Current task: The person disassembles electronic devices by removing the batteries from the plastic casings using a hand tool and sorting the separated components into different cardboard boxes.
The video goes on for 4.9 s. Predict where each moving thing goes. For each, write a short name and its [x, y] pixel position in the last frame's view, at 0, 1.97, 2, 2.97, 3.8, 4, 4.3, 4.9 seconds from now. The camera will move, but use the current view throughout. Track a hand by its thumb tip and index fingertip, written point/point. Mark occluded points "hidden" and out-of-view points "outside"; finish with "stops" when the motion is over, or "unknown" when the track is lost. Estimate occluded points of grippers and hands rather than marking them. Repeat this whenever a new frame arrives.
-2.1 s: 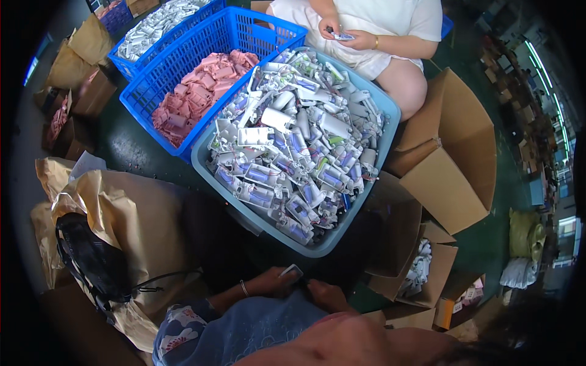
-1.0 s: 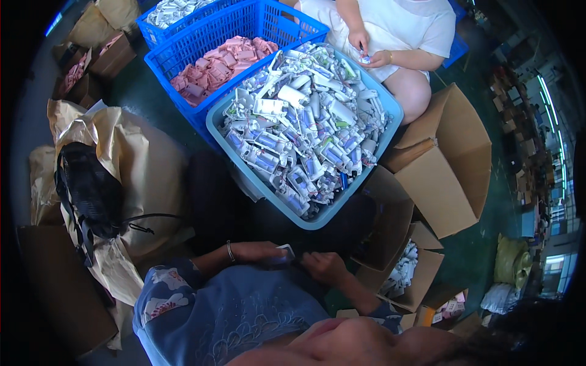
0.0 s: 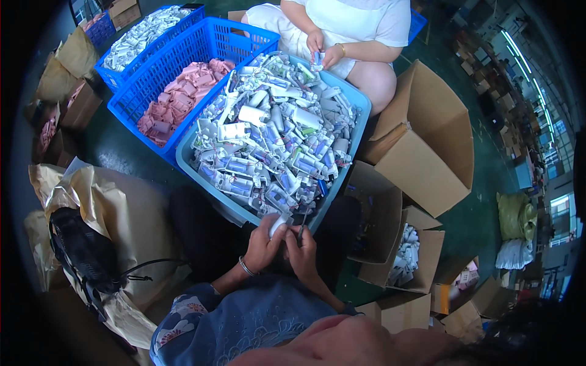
dark-handled screwdriver: [300, 234] hidden hidden [340, 252] [378, 251] [370, 251] [343, 237] [417, 206]
white plastic casing: [279, 226] [288, 257] [288, 259] [261, 213] [274, 222] [276, 225] [297, 253] [399, 180]
purple cylindrical battery: hidden hidden hidden [330, 231] [374, 235] [371, 226] hidden hidden
left hand: [284, 227]/[280, 218] [298, 267]/[290, 255] [297, 270]/[290, 255] [253, 193]/[277, 202] [275, 209]/[287, 215] [283, 219]/[287, 222] [304, 249]/[304, 253] [276, 225]/[279, 227]
right hand: [288, 234]/[288, 231] [290, 264]/[287, 271] [291, 268]/[287, 272] [336, 240]/[327, 241] [379, 237]/[372, 241] [374, 238]/[368, 239] [335, 248]/[339, 236] [419, 185]/[413, 189]

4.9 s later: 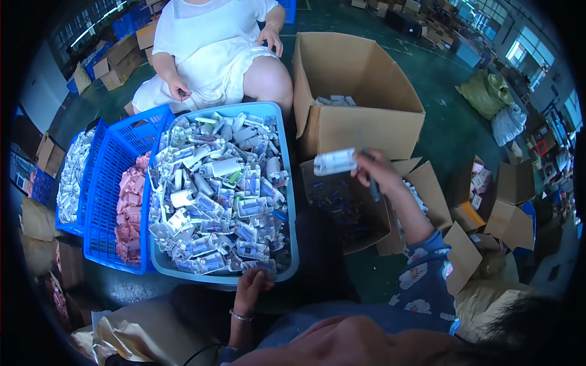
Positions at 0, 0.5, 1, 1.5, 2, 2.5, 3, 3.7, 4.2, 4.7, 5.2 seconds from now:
dark-handled screwdriver: [370, 172] [281, 185] [272, 161] [276, 289] [291, 278] [268, 274] [277, 276] [293, 296] [279, 269] [278, 279] [285, 282]
white plastic casing: [259, 269] [259, 268] [260, 268] [249, 266] [228, 278] [238, 279] [258, 289] [275, 299] [263, 277] [257, 284] [269, 282]
purple cylindrical battery: hidden hidden hidden [254, 260] [227, 273] [240, 277] [261, 289] [283, 305] [281, 295] [279, 285] [283, 279]
left hand: [261, 272]/[266, 271] [259, 266]/[266, 270] [261, 268]/[268, 272] [253, 267]/[245, 249] [232, 274]/[239, 265] [252, 286]/[251, 275] [266, 291]/[269, 289] [288, 311]/[288, 297] [276, 285]/[263, 270] [265, 285]/[275, 279] [277, 285]/[283, 284]
right hand: [356, 153]/[354, 159] [274, 188]/[272, 186] [265, 165]/[269, 159] [261, 258]/[254, 263] [286, 279]/[274, 264] [274, 273]/[269, 266] [291, 280]/[290, 276] [297, 303]/[300, 293] [269, 277]/[268, 271] [276, 289]/[275, 285] [284, 290]/[285, 286]

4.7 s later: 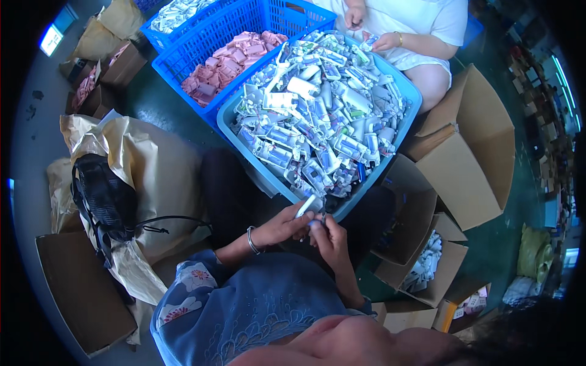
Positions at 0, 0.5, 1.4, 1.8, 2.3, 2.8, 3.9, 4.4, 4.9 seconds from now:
dark-handled screwdriver: [323, 218] [324, 226] [348, 203] [336, 231] [336, 236] [342, 234] [409, 226] [354, 198] [343, 206]
white plastic casing: [309, 207] [315, 214] [292, 151] [292, 187] [243, 84] [294, 182] [313, 187] [326, 204] [340, 166]
purple cylindrical battery: [315, 223] [321, 221] [351, 178] [328, 208] [330, 211] [335, 212] hidden hidden hidden
left hand: [312, 214]/[319, 216] [318, 222]/[318, 225] [297, 151]/[300, 154] [294, 181]/[301, 184] [245, 80]/[258, 88] [296, 174]/[302, 183] [296, 162]/[324, 184] [314, 173]/[328, 209] [314, 137]/[341, 158]
right hand: [314, 225]/[314, 221] [317, 231]/[320, 228] [360, 183]/[347, 189] [341, 207]/[328, 208] [341, 213]/[333, 203] [352, 212]/[334, 204] [406, 225]/[411, 221] [345, 197]/[341, 202] [343, 180]/[348, 171]

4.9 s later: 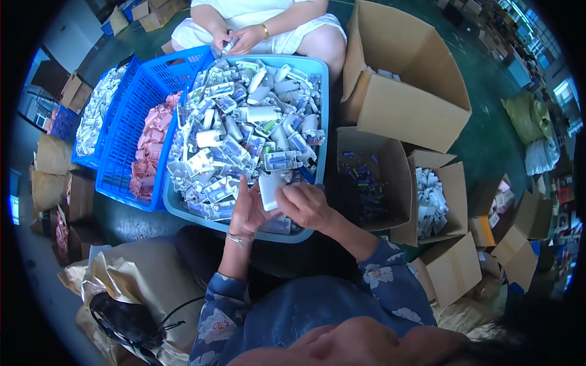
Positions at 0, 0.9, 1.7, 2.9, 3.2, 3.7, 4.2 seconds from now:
dark-handled screwdriver: [299, 222] hidden [310, 156] [290, 175] [284, 180] [289, 187] [265, 209]
white plastic casing: [281, 160] hidden [283, 158] [273, 165] [246, 166] [239, 195] [248, 220]
purple cylindrical battery: [281, 162] hidden [282, 161] hidden hidden [235, 191] [247, 216]
left hand: [242, 176]/[276, 177] [248, 184]/[256, 185] [259, 216]/[259, 214] [263, 181]/[262, 170] [245, 178]/[233, 158] [236, 200]/[243, 184] [249, 220]/[261, 222]
right hand: [284, 199]/[281, 191] [283, 180]/[283, 188] [301, 159]/[301, 152] [277, 171]/[276, 173] [266, 175]/[264, 177] [281, 175]/[270, 171] [284, 217]/[276, 206]

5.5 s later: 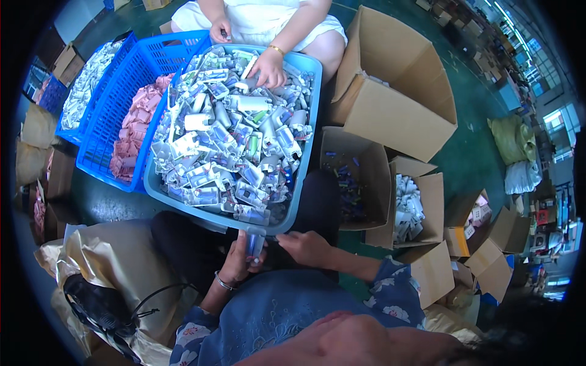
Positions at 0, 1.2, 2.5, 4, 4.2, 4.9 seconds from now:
dark-handled screwdriver: [272, 239] [264, 217] [283, 235] [365, 192] [351, 191] [388, 116]
white plastic casing: [254, 245] [246, 230] [223, 219] [234, 222] [257, 217] [387, 62]
purple cylindrical battery: [254, 244] [250, 230] [264, 241] hidden hidden hidden
left hand: [240, 231]/[264, 245] [259, 239]/[258, 224] [212, 208]/[232, 218] [220, 210]/[241, 217] [226, 197]/[263, 211] [231, 215]/[229, 216]
right hand: [286, 247]/[279, 237] [255, 227]/[260, 226] [271, 242]/[267, 244] [360, 196]/[360, 200] [337, 201]/[334, 198] [391, 91]/[384, 94]

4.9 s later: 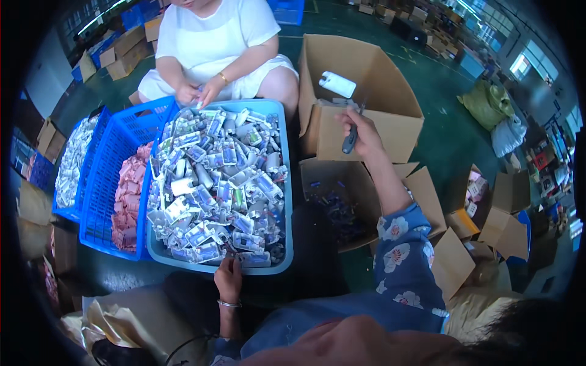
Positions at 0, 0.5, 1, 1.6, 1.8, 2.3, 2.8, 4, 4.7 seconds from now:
dark-handled screwdriver: [353, 133] [310, 191] [306, 190] [299, 184] [300, 186] [312, 190] [321, 185] [283, 196] [303, 184]
left hand: [236, 260]/[234, 262] [86, 257]/[95, 182] [112, 313]/[121, 239] [275, 259]/[271, 259] [280, 263]/[275, 260] [322, 285]/[318, 267] [323, 285]/[323, 279] [313, 285]/[313, 281] [312, 286]/[308, 284]
right hand: [349, 109]/[344, 114] [303, 176]/[299, 174] [297, 176]/[295, 176] [289, 178]/[287, 179] [289, 177]/[288, 180] [307, 171]/[304, 172] [312, 173]/[311, 173] [266, 195]/[267, 195] [289, 179]/[290, 184]

